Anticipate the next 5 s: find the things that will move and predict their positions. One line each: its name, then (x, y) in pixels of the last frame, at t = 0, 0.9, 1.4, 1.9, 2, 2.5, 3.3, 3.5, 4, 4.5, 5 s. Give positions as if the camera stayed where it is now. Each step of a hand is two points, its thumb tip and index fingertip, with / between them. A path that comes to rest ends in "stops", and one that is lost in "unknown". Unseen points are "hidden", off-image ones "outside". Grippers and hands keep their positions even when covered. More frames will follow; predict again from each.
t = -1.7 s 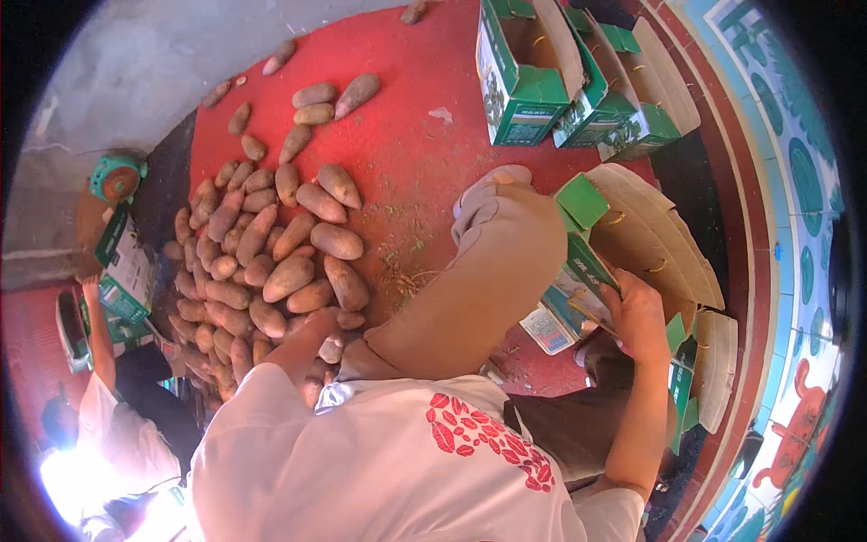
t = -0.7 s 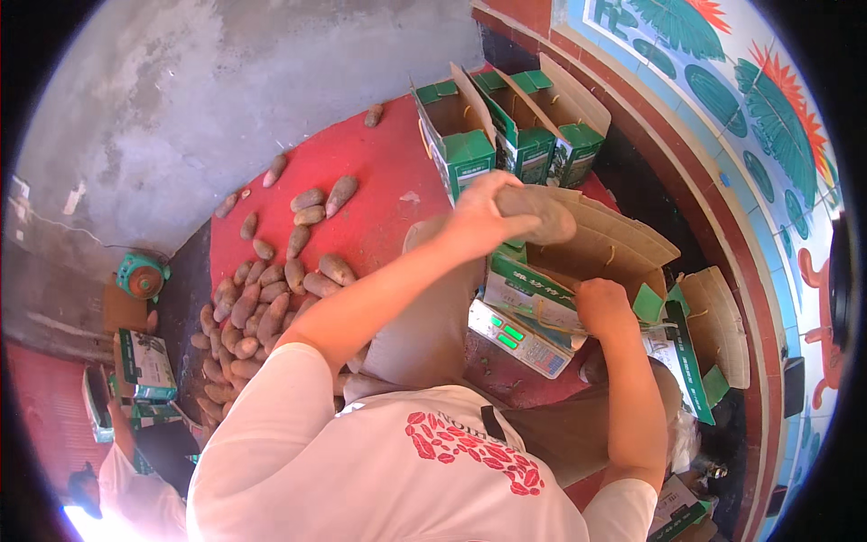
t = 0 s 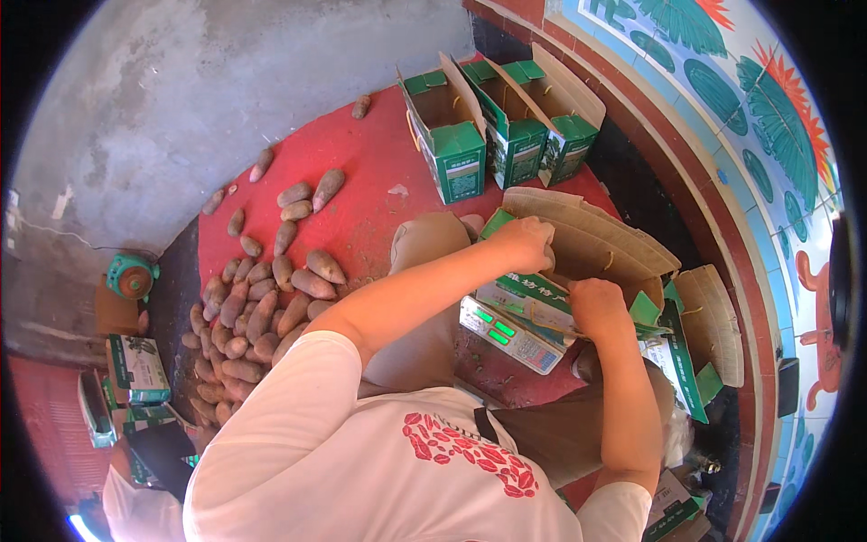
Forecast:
large tapered sweet potato: (345, 351) (345, 351) (344, 346) (342, 356) (350, 351) (361, 344) (396, 182) (484, 193) (557, 261) hidden hidden
left hand: (549, 265)/(548, 242) (370, 292)/(367, 291) (365, 369)/(361, 351) (355, 361)/(328, 368) (368, 354)/(342, 366) (378, 344)/(373, 355) (391, 203)/(377, 180) (467, 206)/(457, 165) (549, 282)/(559, 238) (552, 262)/(561, 245) (386, 226)/(387, 217)
right hand: (580, 299)/(579, 300) (576, 303)/(584, 298) (583, 306)/(594, 299) (577, 301)/(586, 291) (585, 305)/(595, 296) (581, 303)/(591, 291) (563, 301)/(573, 295) stops

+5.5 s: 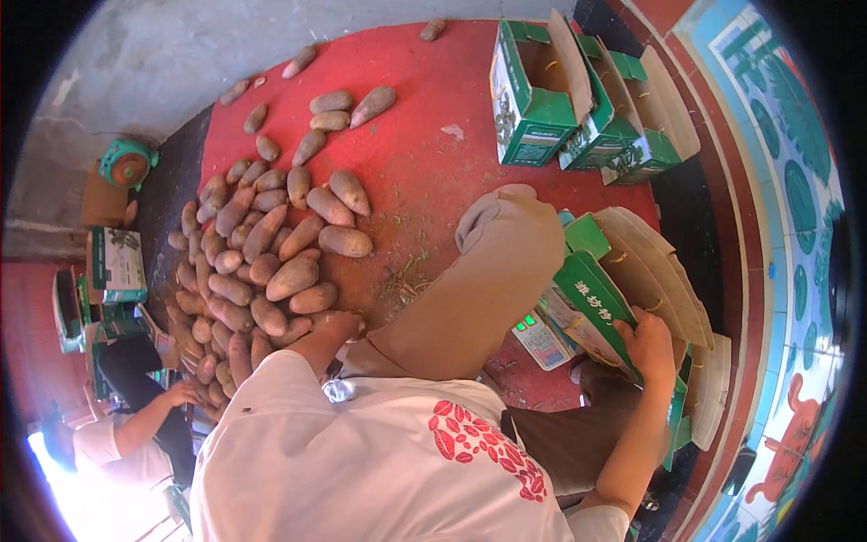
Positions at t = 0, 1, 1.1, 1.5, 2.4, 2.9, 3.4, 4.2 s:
long reddish sweet potato: hidden hidden hidden (347, 352) (381, 288) (376, 219) (593, 206) (634, 301)
left hand: (356, 332)/(359, 323) (360, 343)/(364, 331) (360, 343)/(365, 331) (349, 334)/(356, 325) (379, 300)/(372, 286) (364, 226)/(367, 215) (553, 215)/(558, 157) (616, 257)/(634, 242)
right hand: (619, 322)/(629, 318) (623, 325)/(628, 316) (625, 325)/(630, 316) (622, 323)/(627, 312) (612, 319)/(624, 310) (604, 317)/(614, 311) (599, 316)/(604, 314) (601, 317)/(602, 314)

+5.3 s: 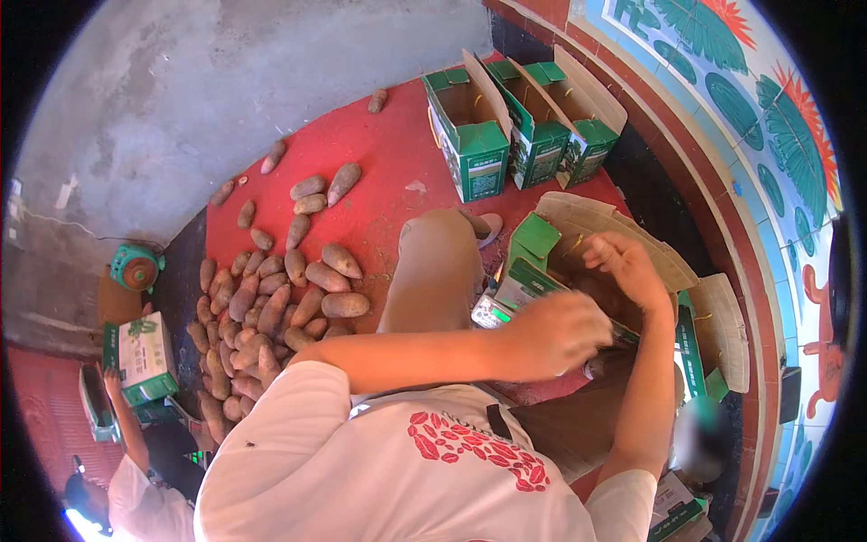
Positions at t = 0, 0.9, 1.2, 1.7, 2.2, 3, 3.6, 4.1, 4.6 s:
plump brown sweet potato: (337, 345) (337, 345) (337, 345) (337, 345) (337, 345) (337, 345) (340, 350) (343, 345) (367, 285)
left hand: (588, 352)/(605, 338) (620, 475)/(642, 469) (615, 474)/(616, 467) (607, 470)/(613, 462) (634, 426)/(669, 415) (344, 276)/(337, 274) (353, 363)/(337, 355) (357, 351)/(341, 356) (358, 291)/(362, 297)
right hand: (598, 243)/(591, 250) (695, 218)/(684, 213) (690, 218)/(680, 214) (688, 219)/(679, 214) (674, 220)/(668, 215) (567, 292)/(568, 278) (565, 298)/(565, 285) (562, 291)/(562, 277) (564, 305)/(571, 298)

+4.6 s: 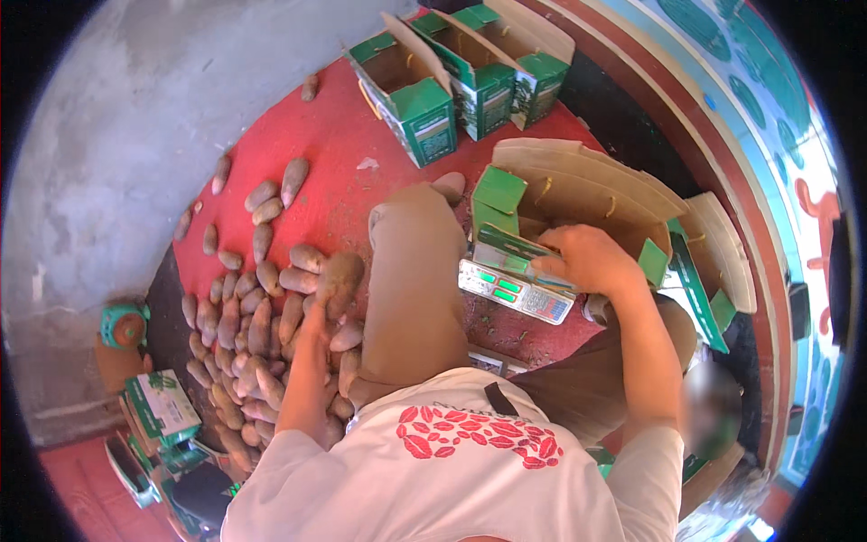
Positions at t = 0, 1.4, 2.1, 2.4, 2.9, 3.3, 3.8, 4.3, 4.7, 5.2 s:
plump brown sweet potato: (340, 282) (542, 222) (576, 214) (593, 257) stops
left hand: (333, 289)/(340, 293) (537, 222)/(525, 200) (529, 246)/(515, 223) (515, 263)/(513, 240) (511, 239)/(505, 231) (514, 211)/(506, 203) (495, 220)/(488, 211) (491, 221)/(481, 213) (497, 225)/(492, 206) (438, 173)/(430, 155)
right hand: (544, 261)/(550, 251) (564, 272)/(569, 263) (560, 272)/(570, 261) (580, 245)/(591, 242) (584, 233)/(597, 236) (581, 256)/(580, 245) (572, 252)/(570, 248) (573, 233)/(565, 232) (571, 249)/(569, 246) (564, 246)/(573, 241)

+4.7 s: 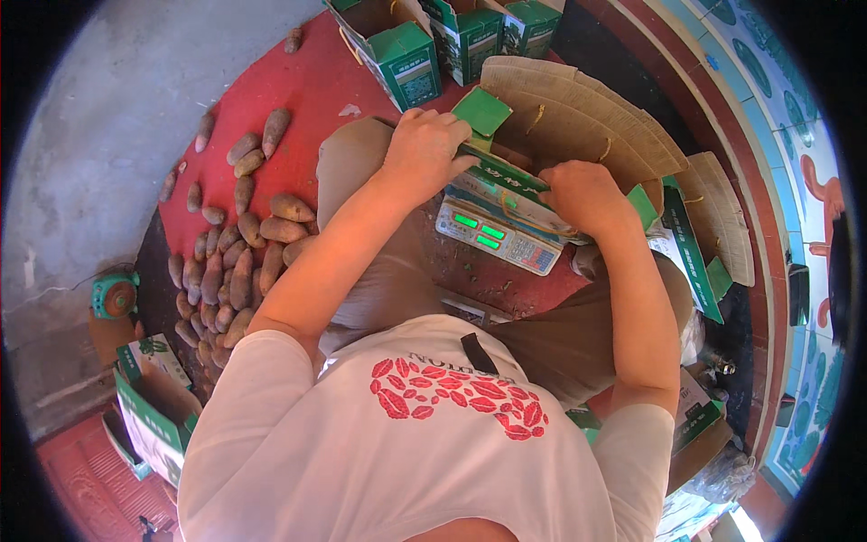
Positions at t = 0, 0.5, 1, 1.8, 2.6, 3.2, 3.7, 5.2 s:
green cardboard produce box: (561, 157) (560, 165) (552, 164) (553, 165) (545, 159) (557, 152) (579, 162) (553, 158)
stout brown sweet potato: hidden hidden hidden (304, 344) (290, 323) (308, 101) (525, 132) (510, 146)
left hand: (473, 161)/(466, 140) (402, 102)/(395, 85) (321, 240)/(314, 236) (337, 335)/(326, 319) (319, 327)/(304, 305) (316, 130)/(266, 85) (513, 145)/(542, 105) (328, 298)/(326, 296)
right hand: (554, 190)/(553, 188) (543, 183)/(556, 180) (574, 140)/(579, 138) (599, 127)/(601, 127) (593, 125)/(597, 120) (590, 120)/(594, 117) (601, 123)/(606, 122) (580, 131)/(584, 123)

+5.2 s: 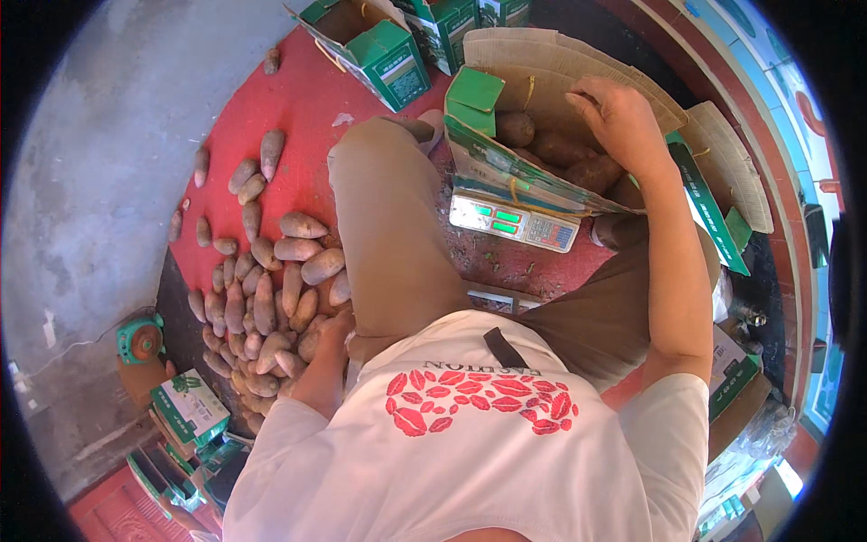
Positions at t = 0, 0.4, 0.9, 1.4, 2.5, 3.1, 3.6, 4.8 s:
dark brown sweet potato: hidden hidden hidden hidden (343, 257) (343, 257) (340, 262) (292, 157)
long reddish sweet potato: hidden hidden hidden hidden (327, 331) (339, 295) (343, 302) hidden
left hand: (354, 309)/(352, 307) (366, 322)/(363, 320) (375, 337)/(372, 336) (382, 327)/(377, 322) (351, 327)/(339, 312) (318, 312)/(311, 304) (343, 282)/(322, 255) (284, 188)/(266, 190)
right hand: (577, 101)/(580, 92) (574, 102)/(577, 96) (572, 103)/(574, 96) (571, 102)/(573, 94) (590, 100)/(590, 92) (595, 104)/(595, 96) (582, 106)/(582, 99) (584, 95)/(586, 89)

